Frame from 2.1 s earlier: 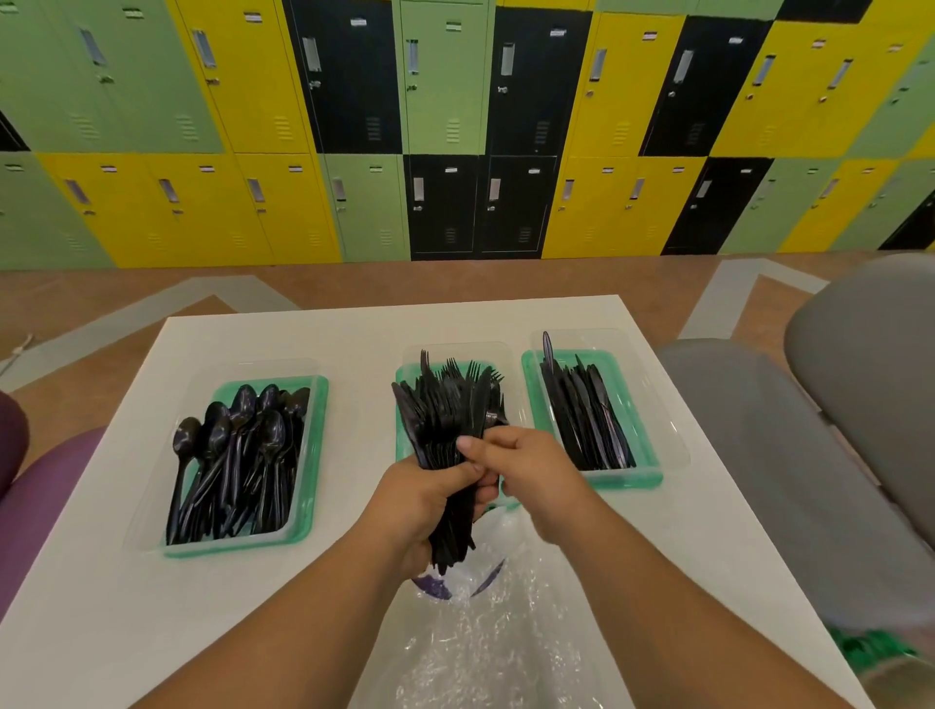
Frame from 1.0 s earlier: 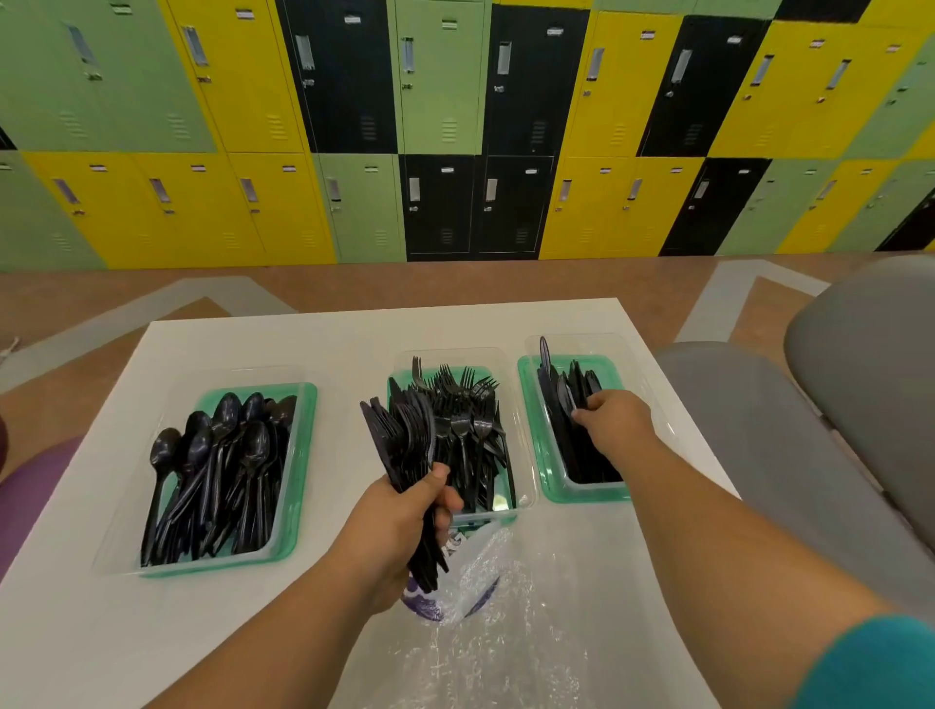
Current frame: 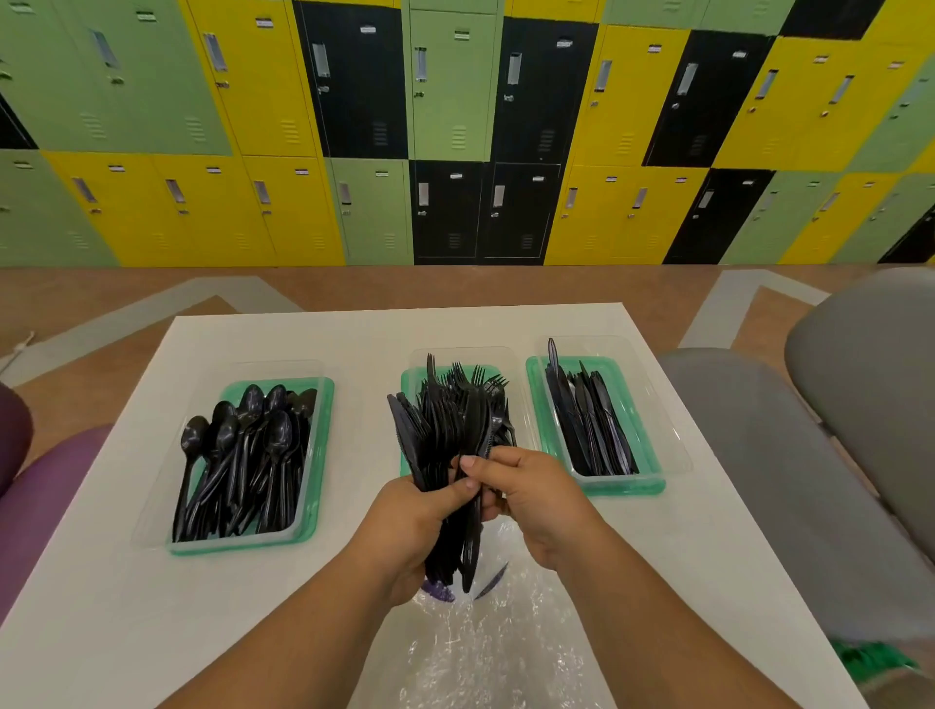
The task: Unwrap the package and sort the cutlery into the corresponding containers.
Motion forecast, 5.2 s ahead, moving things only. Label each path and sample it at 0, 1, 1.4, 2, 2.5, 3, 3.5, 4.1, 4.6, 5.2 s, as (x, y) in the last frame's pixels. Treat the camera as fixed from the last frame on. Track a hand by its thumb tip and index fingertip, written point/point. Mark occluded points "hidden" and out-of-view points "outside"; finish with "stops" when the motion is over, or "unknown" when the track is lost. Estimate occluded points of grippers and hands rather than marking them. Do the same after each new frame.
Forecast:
bundle of black plastic cutlery: (440, 482) (422, 477) (433, 483) (400, 486) (407, 489) (388, 486) (390, 483) (396, 494) (387, 490) (583, 389)
small bunch of black plastic knives: (475, 482) (584, 414) hidden hidden hidden hidden hidden hidden hidden hidden
small bunch of black plastic forks: hidden hidden (457, 455) (492, 459) (487, 475) (599, 386) (494, 409) hidden hidden hidden
left hand: (476, 480)/(483, 475) (443, 464)/(455, 471) (470, 479)/(475, 476) (449, 483)/(458, 478) (452, 475)/(468, 472) (432, 477)/(444, 476) (421, 479)/(437, 466) (431, 481)/(454, 497) (415, 470)/(440, 480) (470, 443)/(486, 448)
right hand: (463, 462)/(455, 475) (589, 389)/(599, 377) (429, 457)/(429, 462) (478, 433)/(454, 444) (448, 456)/(447, 464) (585, 376)/(577, 389) (502, 411)/(497, 388) (445, 427)/(436, 444) (460, 504)/(419, 481) (578, 403)/(565, 411)

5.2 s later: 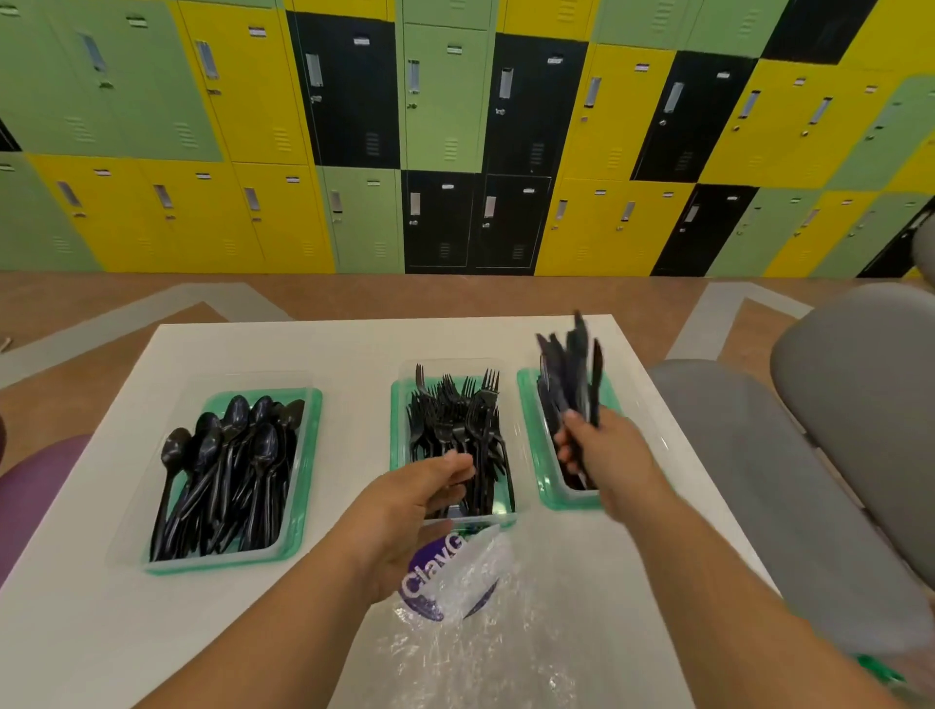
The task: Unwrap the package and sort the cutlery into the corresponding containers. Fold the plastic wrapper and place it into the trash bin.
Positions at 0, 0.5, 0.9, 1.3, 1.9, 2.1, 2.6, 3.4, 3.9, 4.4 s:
bundle of black plastic cutlery: (574, 402) (578, 426) (578, 420) hidden hidden hidden hidden hidden hidden hidden
clear plastic wrapper with purple label: (467, 632) (467, 632) (467, 632) (467, 632) (459, 696) outside (461, 650) (503, 619) (467, 623) (459, 539)
left hand: (461, 458)/(477, 463) (402, 476)/(421, 477) (392, 530)/(399, 519) (350, 685)/(304, 616) (393, 672)/(406, 680) (409, 651)/(413, 668) (276, 536)/(310, 499) (315, 627)/(356, 661) (383, 630)/(369, 436) (435, 621)/(412, 552)
right hand: (569, 416)/(557, 424) (554, 430)/(586, 427) (561, 429)/(573, 449) (538, 636)/(589, 634) (504, 649)/(518, 533) (516, 628)/(514, 633) (592, 557)/(583, 571) (621, 600)/(649, 636) (552, 597)/(517, 555) (516, 566)/(518, 562)

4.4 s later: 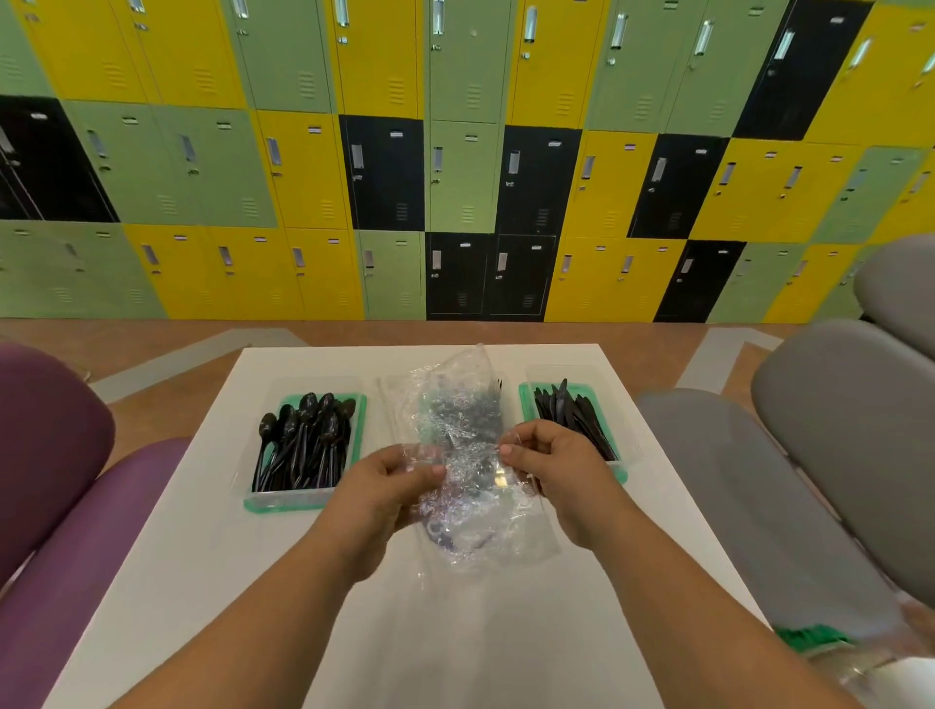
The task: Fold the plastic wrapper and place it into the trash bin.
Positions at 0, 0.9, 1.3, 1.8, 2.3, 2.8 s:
clear plastic wrapper with purple label: (467, 471) (476, 489) (475, 490) (484, 489) (490, 509) (504, 526)
left hand: (452, 476)/(438, 453) (453, 496)/(442, 462) (453, 448)/(437, 435) (477, 484)/(471, 474) (439, 467)/(476, 477) (473, 527)/(468, 517)
right hand: (499, 455)/(499, 448) (546, 422)/(514, 435) (517, 494)/(514, 469) (497, 495)/(500, 472) (529, 512)/(514, 500) (536, 511)/(520, 520)

